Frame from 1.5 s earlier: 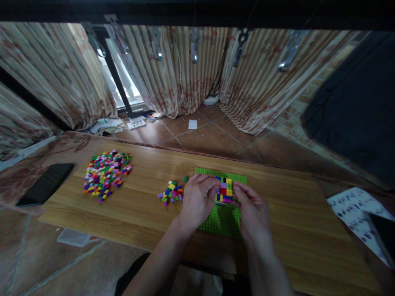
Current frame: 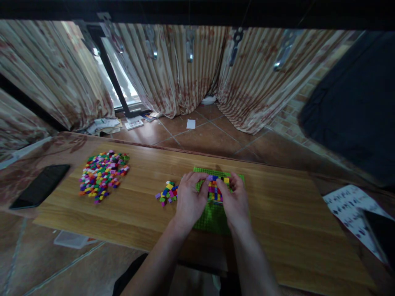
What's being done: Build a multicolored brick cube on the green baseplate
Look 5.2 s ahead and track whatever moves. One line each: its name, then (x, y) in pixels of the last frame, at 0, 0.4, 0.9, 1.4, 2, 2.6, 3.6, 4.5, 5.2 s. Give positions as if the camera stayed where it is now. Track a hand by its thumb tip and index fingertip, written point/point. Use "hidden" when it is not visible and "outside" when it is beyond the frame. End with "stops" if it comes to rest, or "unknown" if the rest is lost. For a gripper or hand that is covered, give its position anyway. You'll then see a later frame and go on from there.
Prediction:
left hand: (207, 181)/(210, 180) (196, 178)/(199, 176) (179, 176)/(180, 174) (175, 193)/(182, 190) (178, 191)/(184, 190) (178, 192)/(184, 191) (181, 183)/(186, 185) (185, 183)/(190, 187) (186, 184)/(192, 187)
right hand: (219, 179)/(230, 172) (216, 179)/(225, 171) (214, 179)/(222, 173) (227, 177)/(229, 176) stops

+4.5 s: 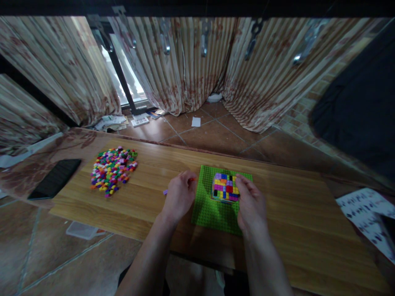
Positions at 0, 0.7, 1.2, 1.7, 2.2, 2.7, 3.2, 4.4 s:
small coral-red brick: (191, 179) (193, 179) (198, 178) (215, 180) hidden hidden hidden hidden
left hand: (192, 180)/(198, 185) (194, 181)/(200, 184) (199, 181)/(205, 181) (216, 182)/(223, 180) (222, 185)/(228, 186) (222, 185)/(228, 185) (220, 184)/(227, 184) (218, 186)/(221, 184)
right hand: (237, 177)/(237, 176) (236, 177)/(236, 176) (235, 177)/(236, 176) (234, 177)/(234, 175) (235, 177)/(234, 175) (235, 178)/(234, 176) (228, 180)/(232, 174) (225, 180)/(231, 174)

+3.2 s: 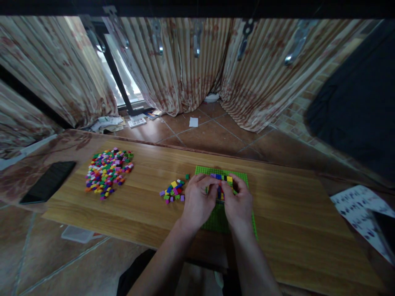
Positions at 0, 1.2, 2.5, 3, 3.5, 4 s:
left hand: (216, 184)/(223, 185) (214, 186)/(217, 184) (211, 186)/(215, 182) (211, 187)/(216, 183) stops

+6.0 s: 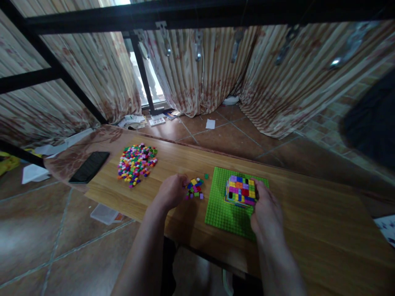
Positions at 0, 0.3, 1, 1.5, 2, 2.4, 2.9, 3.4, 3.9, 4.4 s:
left hand: (185, 191)/(188, 191) (185, 183)/(187, 187) (183, 194)/(184, 192) (185, 193)/(186, 192) (181, 187)/(188, 187) (186, 182)/(191, 179) (190, 183)/(196, 179) (185, 179)/(190, 175) (186, 177)/(191, 173) (198, 182)/(205, 183)

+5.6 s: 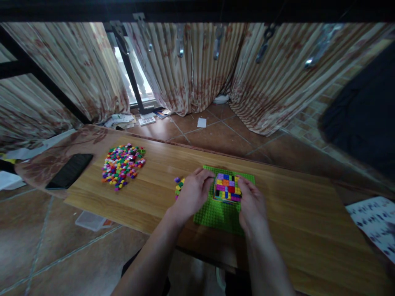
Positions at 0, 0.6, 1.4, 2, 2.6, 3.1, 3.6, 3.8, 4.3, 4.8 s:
small dark green brick: (195, 175) (195, 175) (195, 175) (195, 175) (195, 175) (195, 175) (195, 175) (196, 174) (205, 177) (218, 181)
left hand: (211, 179)/(217, 180) (218, 182)/(223, 180) (216, 183)/(219, 172) (219, 180)/(217, 174) (219, 180)/(217, 175) (181, 169)/(183, 165) (193, 178)/(197, 175) (194, 177)/(197, 177) (214, 179)/(214, 178) (219, 183)/(220, 185)
right hand: (239, 178)/(237, 177) (239, 177)/(237, 177) (224, 176)/(234, 174) (224, 177)/(234, 174) (225, 178)/(233, 174) (245, 176)/(242, 178) (244, 178)/(242, 179) (245, 178)/(242, 179) (244, 180)/(241, 176) (239, 181)/(237, 177)

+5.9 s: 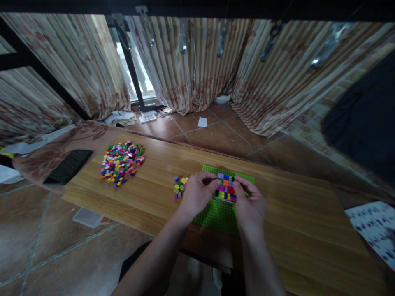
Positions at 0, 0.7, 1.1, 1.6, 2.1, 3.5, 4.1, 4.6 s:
left hand: (220, 182)/(220, 183) (222, 181)/(219, 180) (222, 181)/(219, 180) (197, 170)/(197, 170) (174, 182)/(181, 182) (147, 183)/(154, 177) (165, 182)/(170, 181) (170, 188)/(176, 189)
right hand: (236, 182)/(234, 178) (228, 182)/(233, 175) (227, 181)/(231, 175) (249, 180)/(246, 177) (244, 180)/(243, 178) (241, 182)/(241, 179) stops

